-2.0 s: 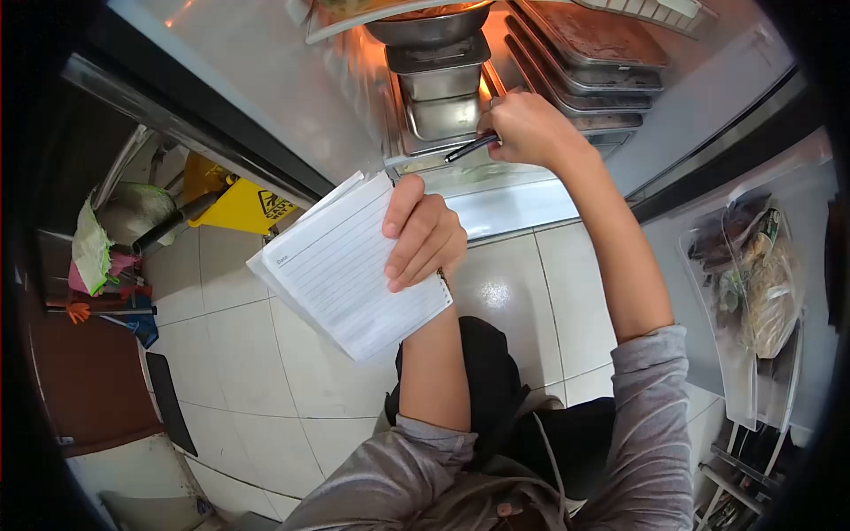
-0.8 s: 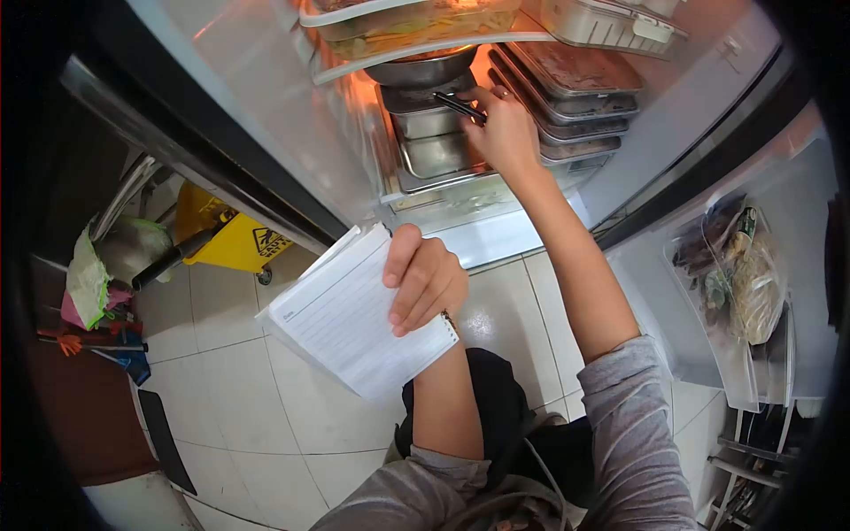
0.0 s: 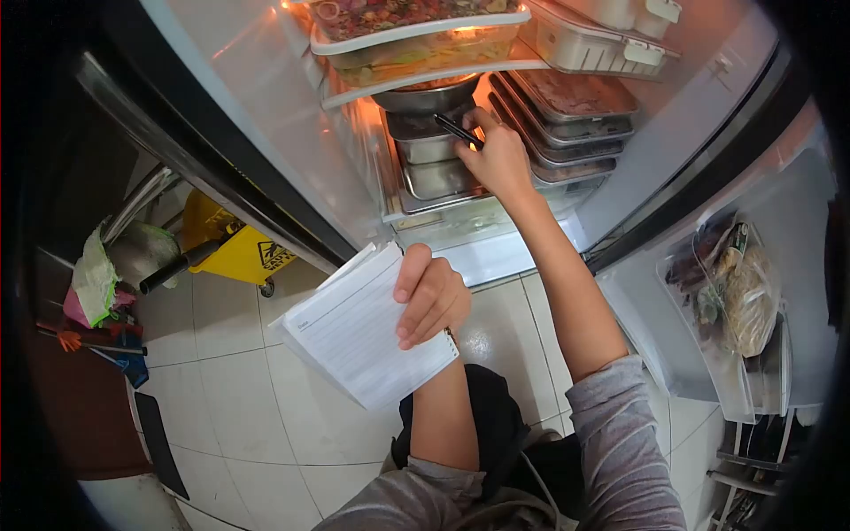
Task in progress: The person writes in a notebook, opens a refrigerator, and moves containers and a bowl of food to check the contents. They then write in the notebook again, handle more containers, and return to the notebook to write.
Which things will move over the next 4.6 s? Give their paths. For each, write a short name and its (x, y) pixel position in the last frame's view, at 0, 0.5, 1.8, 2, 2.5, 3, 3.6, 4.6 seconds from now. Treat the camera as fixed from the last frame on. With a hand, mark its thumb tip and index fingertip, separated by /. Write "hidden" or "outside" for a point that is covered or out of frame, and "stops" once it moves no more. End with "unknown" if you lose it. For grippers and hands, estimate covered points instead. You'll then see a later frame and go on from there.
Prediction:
white spiral notebook: (363, 327) (356, 319) (357, 281) (365, 278) (384, 260) (465, 231) (489, 232) (499, 243)
black pen: (460, 131) (477, 156) hidden hidden hidden hidden hidden hidden
steel bowl of bean sprouts and carrots: (426, 88) (437, 102) (540, 149) (587, 173) (624, 198) (618, 220) (621, 227) (602, 206)
steel food pan with orange-valve lid: (430, 133) (430, 133) (430, 133) (430, 133) (430, 133) (439, 130) (433, 133) (448, 135)
left hand: (403, 278)/(396, 296) (399, 269)/(392, 287) (361, 233)/(391, 253) (377, 225)/(400, 251) (386, 201)/(429, 163) (434, 164)/(458, 185) (435, 179)/(457, 190) (453, 184)/(472, 201)
right hand: (457, 142)/(472, 128) (479, 167)/(485, 154) (627, 148)/(616, 144) (671, 181)/(652, 168) (699, 218)/(684, 205) (692, 237)/(676, 216) (693, 245)/(676, 224) (681, 219)/(665, 204)

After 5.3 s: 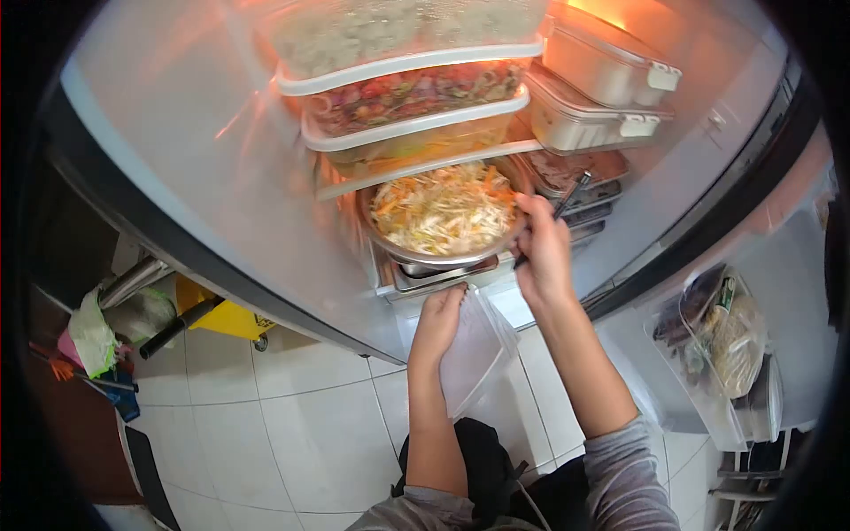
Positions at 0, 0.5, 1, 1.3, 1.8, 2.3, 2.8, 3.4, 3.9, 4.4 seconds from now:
white spiral notebook: (478, 345) (488, 349) (517, 355) (516, 354) (541, 338) (545, 305) (535, 300) (541, 303) stops
black pen: (568, 199) (563, 231) (665, 235) (725, 247) (768, 269) (742, 148) (692, 76) (727, 207) (686, 255) (686, 266)
steel bowl of bean sprouts and carrots: (445, 210) (424, 193) stops
clear divided container with latch lid: (608, 60) (608, 60) (608, 60) (608, 60) (608, 60) (608, 60) (605, 53) (654, 95) (638, 118) (642, 118)
left hand: (460, 285)/(467, 306) (467, 283)/(477, 279) (501, 280)/(520, 292) (525, 300)/(534, 304) (508, 289)/(533, 291) (514, 286)/(526, 284) (507, 280)/(521, 278) (506, 281)/(523, 279) (510, 284)/(521, 280) (513, 282)/(524, 279)
right hand: (523, 196)/(524, 207) (541, 226)/(525, 228) (650, 227)/(631, 220) (700, 246)/(680, 239) (747, 260)/(728, 247) (706, 151)/(724, 116) (653, 95)/(669, 65) (674, 199)/(731, 165) (644, 234)/(700, 221) (649, 237)/(707, 220)

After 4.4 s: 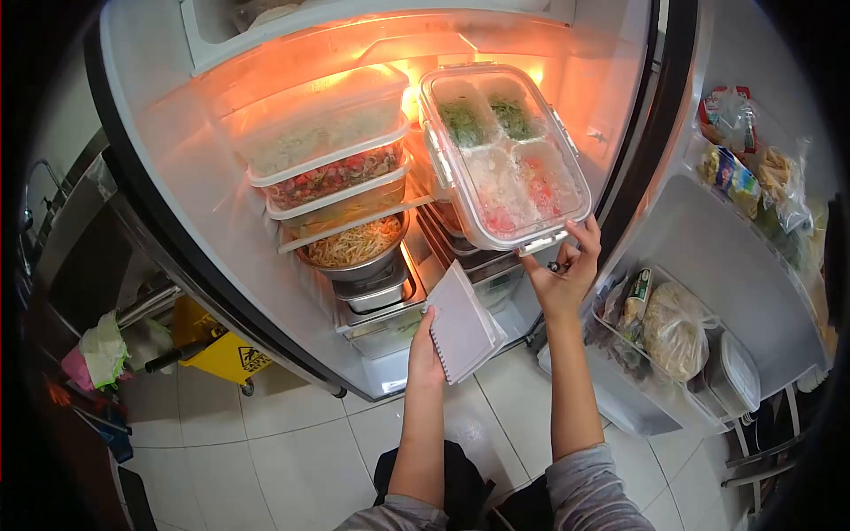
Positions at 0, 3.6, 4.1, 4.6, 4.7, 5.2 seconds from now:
white spiral notebook: (464, 323) hidden (218, 453) (459, 418) (470, 408) (486, 401)
black pen: (560, 264) hidden hidden (723, 206) (664, 272) (586, 377)
clear divided container with latch lid: (506, 157) hidden hidden (477, 105) (477, 105) hidden

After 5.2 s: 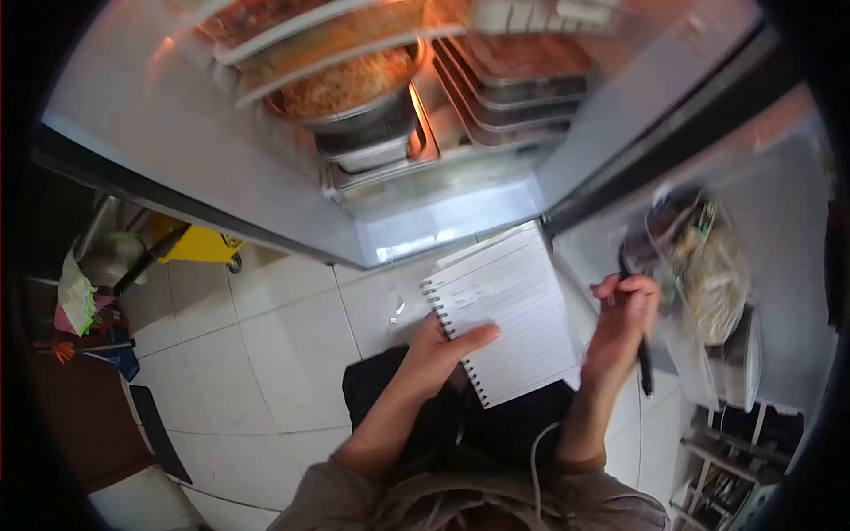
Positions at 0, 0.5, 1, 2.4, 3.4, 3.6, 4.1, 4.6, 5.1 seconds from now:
white spiral notebook: (505, 315) (563, 395) (566, 401) (569, 393) (561, 388) (559, 389) stops
black pen: (636, 325) (606, 421) (599, 435) (598, 417) (585, 410) (585, 409) (584, 408) (583, 418) (581, 406)
left hand: (489, 333)/(486, 301) (545, 417)/(555, 389) (540, 428)/(543, 411) (536, 412)/(534, 409) (530, 408)/(526, 401) (525, 407)/(523, 401) (521, 408)/(523, 405) (517, 415)/(525, 400) (512, 415)/(522, 408)
right hand: (637, 297)/(626, 285) (627, 404)/(606, 406) (570, 415)/(587, 426) (572, 405)/(591, 413) (591, 397)/(583, 407) (607, 396)/(587, 405) (593, 403)/(579, 410) (553, 410)/(575, 416) (566, 400)/(586, 404)

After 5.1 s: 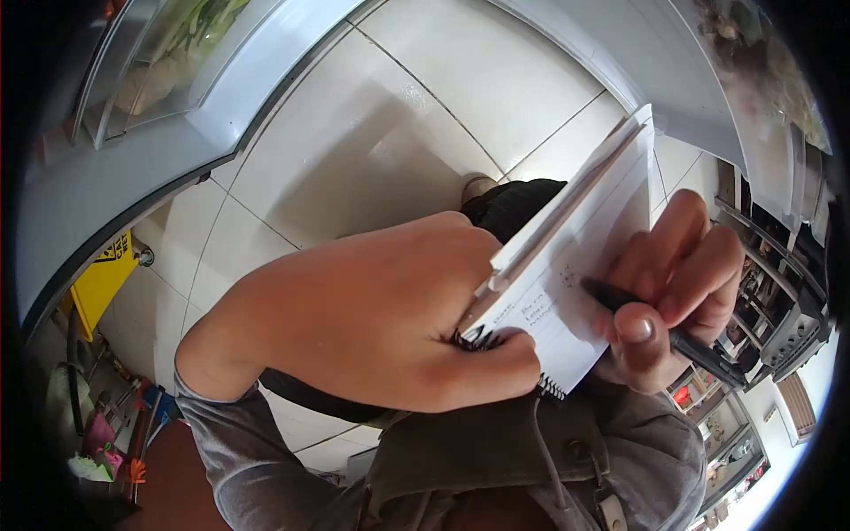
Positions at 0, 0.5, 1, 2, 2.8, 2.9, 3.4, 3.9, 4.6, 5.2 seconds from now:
white spiral notebook: (568, 255) (573, 256) (565, 259) (570, 265) (565, 273) (564, 271) (556, 269) stops
black pen: (664, 332) (663, 363) (673, 352) (661, 359) (654, 371) (655, 371) (656, 366) (659, 363) (660, 361) (661, 357)
left hand: (483, 351)/(506, 309) (481, 346)/(505, 283) (482, 347)/(501, 283) (480, 354)/(500, 294) (480, 365)/(500, 307) (476, 366)/(497, 306) (480, 368)/(497, 306) (476, 373)/(506, 329) (477, 379)/(511, 336) (477, 374)/(505, 333)
right hand: (621, 325)/(670, 308) (581, 347)/(641, 351) (599, 335)/(649, 340) (593, 340)/(645, 341) (582, 348)/(636, 356) (580, 349)/(633, 355) (575, 340)/(632, 351) (580, 339)/(633, 348) (592, 331)/(641, 343) (598, 322)/(644, 335)

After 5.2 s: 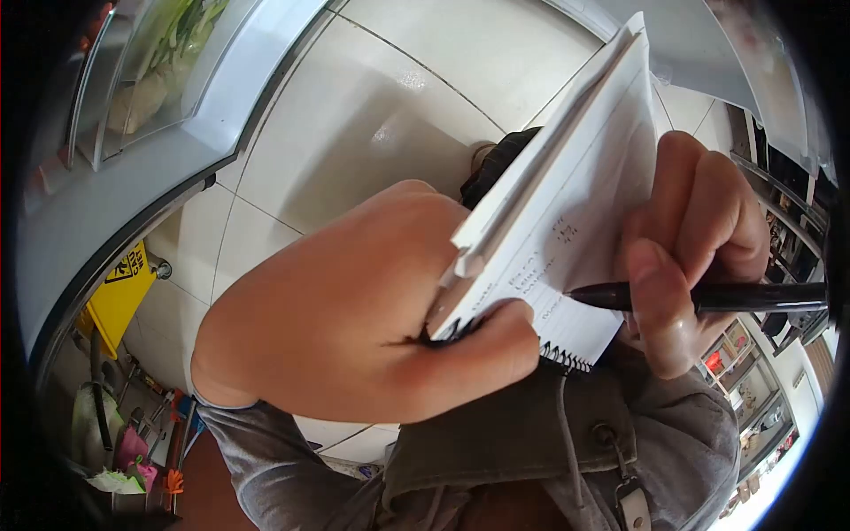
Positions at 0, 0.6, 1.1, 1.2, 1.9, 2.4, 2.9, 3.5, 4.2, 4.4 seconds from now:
white spiral notebook: (560, 207) (591, 209) (586, 227) (586, 223) (576, 218) (572, 218) (573, 216) (563, 218) (563, 220) (558, 225)
black pen: (700, 297) (724, 271) (707, 301) (705, 303) (704, 292) (703, 291) (706, 287) (721, 279) (720, 287) (729, 263)
left hand: (480, 337)/(510, 287) (500, 307)/(506, 292) (490, 321)/(485, 330) (491, 320)/(489, 328) (488, 322)/(499, 296) (489, 323)/(504, 279) (490, 314)/(504, 269) (490, 324)/(504, 239) (492, 332)/(500, 251) (497, 346)/(507, 259)
right hand: (616, 258)/(675, 273) (641, 223)/(700, 236) (631, 237)/(681, 271) (625, 240)/(677, 273) (624, 233)/(676, 263) (623, 234)/(675, 263) (630, 227)/(681, 256) (660, 222)/(705, 253) (652, 226)/(693, 257) (672, 212)/(713, 236)

